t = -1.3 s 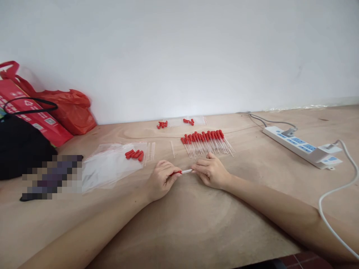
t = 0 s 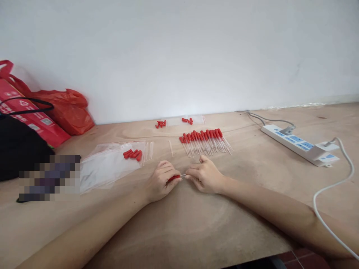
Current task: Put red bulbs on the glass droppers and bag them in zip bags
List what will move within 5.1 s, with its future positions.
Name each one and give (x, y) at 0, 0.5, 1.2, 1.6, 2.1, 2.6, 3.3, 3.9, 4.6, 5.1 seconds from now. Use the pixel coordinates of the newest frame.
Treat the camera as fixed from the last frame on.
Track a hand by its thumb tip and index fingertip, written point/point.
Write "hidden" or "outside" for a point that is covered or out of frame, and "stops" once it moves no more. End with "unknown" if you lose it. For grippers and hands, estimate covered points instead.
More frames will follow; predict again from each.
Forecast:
red rubber bulb: (174, 178) (174, 167) (176, 139) stops
glass dropper tube: (184, 176) (185, 168) (179, 147) (179, 147) stops
red rubber bulb: hidden hidden hidden (130, 155) (126, 154) (170, 169) (175, 166) (176, 170) (173, 173) (175, 170)
glass dropper tube: (171, 148) (171, 148) (171, 148) (168, 142) (163, 143) (195, 155) (186, 164) (185, 169) (185, 170) (182, 170)
left hand: (181, 178)/(181, 180) (175, 167)/(175, 160) (143, 153)/(137, 150) (136, 153)/(134, 155) (133, 149)/(131, 151) (171, 171)/(173, 164) (176, 168)/(178, 166) (179, 172)/(181, 173) stops
right hand: (187, 176)/(190, 179) (190, 169)/(190, 171) (179, 146)/(179, 145) (168, 148)/(171, 148) (167, 148)/(170, 148) (202, 161)/(196, 155) (194, 167)/(191, 168) (193, 169)/(189, 170) (190, 170)/(190, 173) (185, 170)/(186, 174)

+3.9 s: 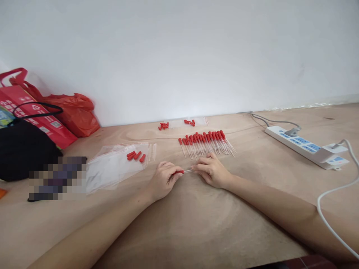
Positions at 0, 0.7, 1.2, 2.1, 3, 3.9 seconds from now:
red rubber bulb: (179, 172) (176, 174) (178, 171) (180, 139) hidden hidden
glass dropper tube: (188, 171) (188, 172) (185, 171) (181, 147) hidden hidden
red rubber bulb: hidden hidden hidden hidden (141, 155) (176, 168)
glass dropper tube: (156, 152) (156, 152) (156, 152) (156, 152) (157, 147) (186, 166)
left hand: (182, 173)/(184, 174) (183, 174)/(183, 177) (181, 172)/(183, 175) (142, 156)/(139, 156) (146, 154)/(144, 155) (178, 169)/(179, 169)
right hand: (196, 171)/(192, 172) (193, 172)/(193, 175) (188, 172)/(189, 176) (183, 146)/(183, 145) (157, 151)/(160, 153) (195, 168)/(189, 167)

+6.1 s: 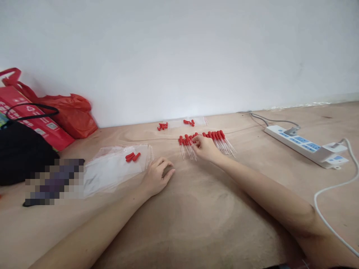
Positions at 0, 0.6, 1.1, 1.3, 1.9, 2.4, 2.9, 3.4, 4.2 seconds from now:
red rubber bulb: (191, 142) (180, 140) hidden hidden hidden hidden hidden hidden hidden
glass dropper tube: (194, 152) (182, 148) hidden hidden hidden hidden hidden hidden hidden
red rubber bulb: hidden hidden (132, 157) (137, 157) (157, 153) (159, 152) (178, 166) (179, 167) (182, 173)
glass dropper tube: hidden hidden hidden (150, 152) (175, 152) (175, 152) (189, 163) (188, 167) (189, 172)
red rubber bulb: hidden hidden hidden (138, 157) (156, 155) (157, 155) stops
glass dropper tube: hidden hidden hidden (149, 153) (173, 153) (174, 153) (179, 154) stops
red rubber bulb: hidden hidden (140, 155) (145, 155) (157, 150) stops
glass dropper tube: hidden hidden hidden (148, 154) (172, 153) (170, 152) (164, 152) stops
left hand: (173, 169)/(173, 168) (162, 158)/(160, 160) (141, 156)/(134, 154) (146, 157)/(139, 156) (163, 153)/(160, 151) (165, 151)/(164, 153) (180, 167)/(184, 166) (181, 168)/(185, 168) (184, 175)/(185, 177)
right hand: (194, 146)/(192, 143) (180, 146)/(181, 146) (145, 155)/(152, 148) (150, 156)/(153, 150) (176, 156)/(177, 153) (176, 155)/(179, 155) (195, 165)/(194, 166) (194, 168)/(191, 169) (191, 170)/(191, 174)

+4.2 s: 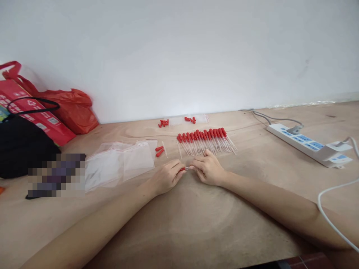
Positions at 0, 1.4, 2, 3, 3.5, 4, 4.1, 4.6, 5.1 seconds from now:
red rubber bulb: (182, 170) (179, 138) hidden hidden hidden hidden hidden hidden hidden
glass dropper tube: (190, 168) (183, 146) hidden hidden hidden hidden hidden hidden hidden
red rubber bulb: (159, 153) (160, 151) (165, 151) (179, 163) (180, 169) (179, 172) (180, 170) (180, 166) (181, 165)
glass dropper tube: (179, 150) (179, 150) (181, 149) (188, 163) (189, 167) (186, 170) (187, 169) (188, 165) (188, 165)
left hand: (185, 171)/(185, 173) (159, 149)/(157, 151) (166, 153)/(168, 151) (182, 165)/(183, 166) (185, 170)/(183, 171) (187, 171)/(184, 174) (187, 170)/(185, 172) (183, 168)/(183, 168) (182, 166)/(183, 167)
right hand: (191, 166)/(192, 170) (180, 143)/(183, 144) (181, 147)/(184, 147) (195, 165)/(193, 166) (194, 166)/(194, 168) (188, 168)/(190, 173) (187, 168)/(189, 172) (193, 166)/(193, 169) (192, 167)/(190, 168)

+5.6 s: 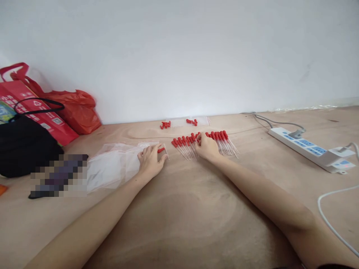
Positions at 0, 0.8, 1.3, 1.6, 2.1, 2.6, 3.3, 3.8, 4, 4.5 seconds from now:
red rubber bulb: (161, 150) (157, 147) (169, 155) (185, 164) (185, 167) (185, 173) (183, 171) (203, 138) (198, 139) hidden
glass dropper tube: (167, 151) (165, 150) (190, 156) (195, 162) (194, 167) (194, 172) (191, 171) (204, 148) (199, 149) hidden
left hand: (165, 155)/(162, 145) (157, 149)/(160, 144) (173, 155)/(173, 156) (186, 166)/(189, 165) (186, 168)/(188, 169) (190, 174)/(188, 176) (187, 171)/(186, 174) (179, 167)/(178, 161) (179, 166)/(177, 162) (150, 166)/(143, 166)
right hand: (198, 143)/(198, 140) (168, 147)/(170, 145) (197, 161)/(190, 158) (204, 165)/(200, 165) (201, 167)/(196, 168) (197, 171)/(200, 176) (196, 170)/(195, 171) (201, 142)/(202, 141) (198, 142)/(197, 142) (200, 154)/(203, 157)

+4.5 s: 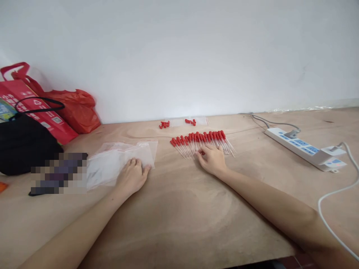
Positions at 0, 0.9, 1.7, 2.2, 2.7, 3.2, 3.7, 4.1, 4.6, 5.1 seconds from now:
clear zip bag: (139, 156) (153, 155) (190, 175) (189, 178) (191, 175) (189, 174) (189, 174) (190, 174) (190, 174) (188, 173)
glass dropper with red bulb: hidden hidden hidden hidden hidden (202, 140) (215, 157) (199, 166) (187, 176) (183, 173)
left hand: (149, 165)/(142, 165) (151, 164)/(156, 161) (181, 196)/(187, 173) (180, 192)/(185, 168) (177, 191)/(180, 168) (177, 192)/(181, 170) unknown
right hand: (198, 153)/(200, 156) (205, 157)/(205, 159) (206, 184)/(200, 171) (204, 201)/(190, 186) (203, 140)/(203, 142) (199, 129)/(199, 131) (224, 142)/(224, 143) (209, 159)/(212, 160) (197, 172)/(197, 172) (206, 133)/(206, 131)

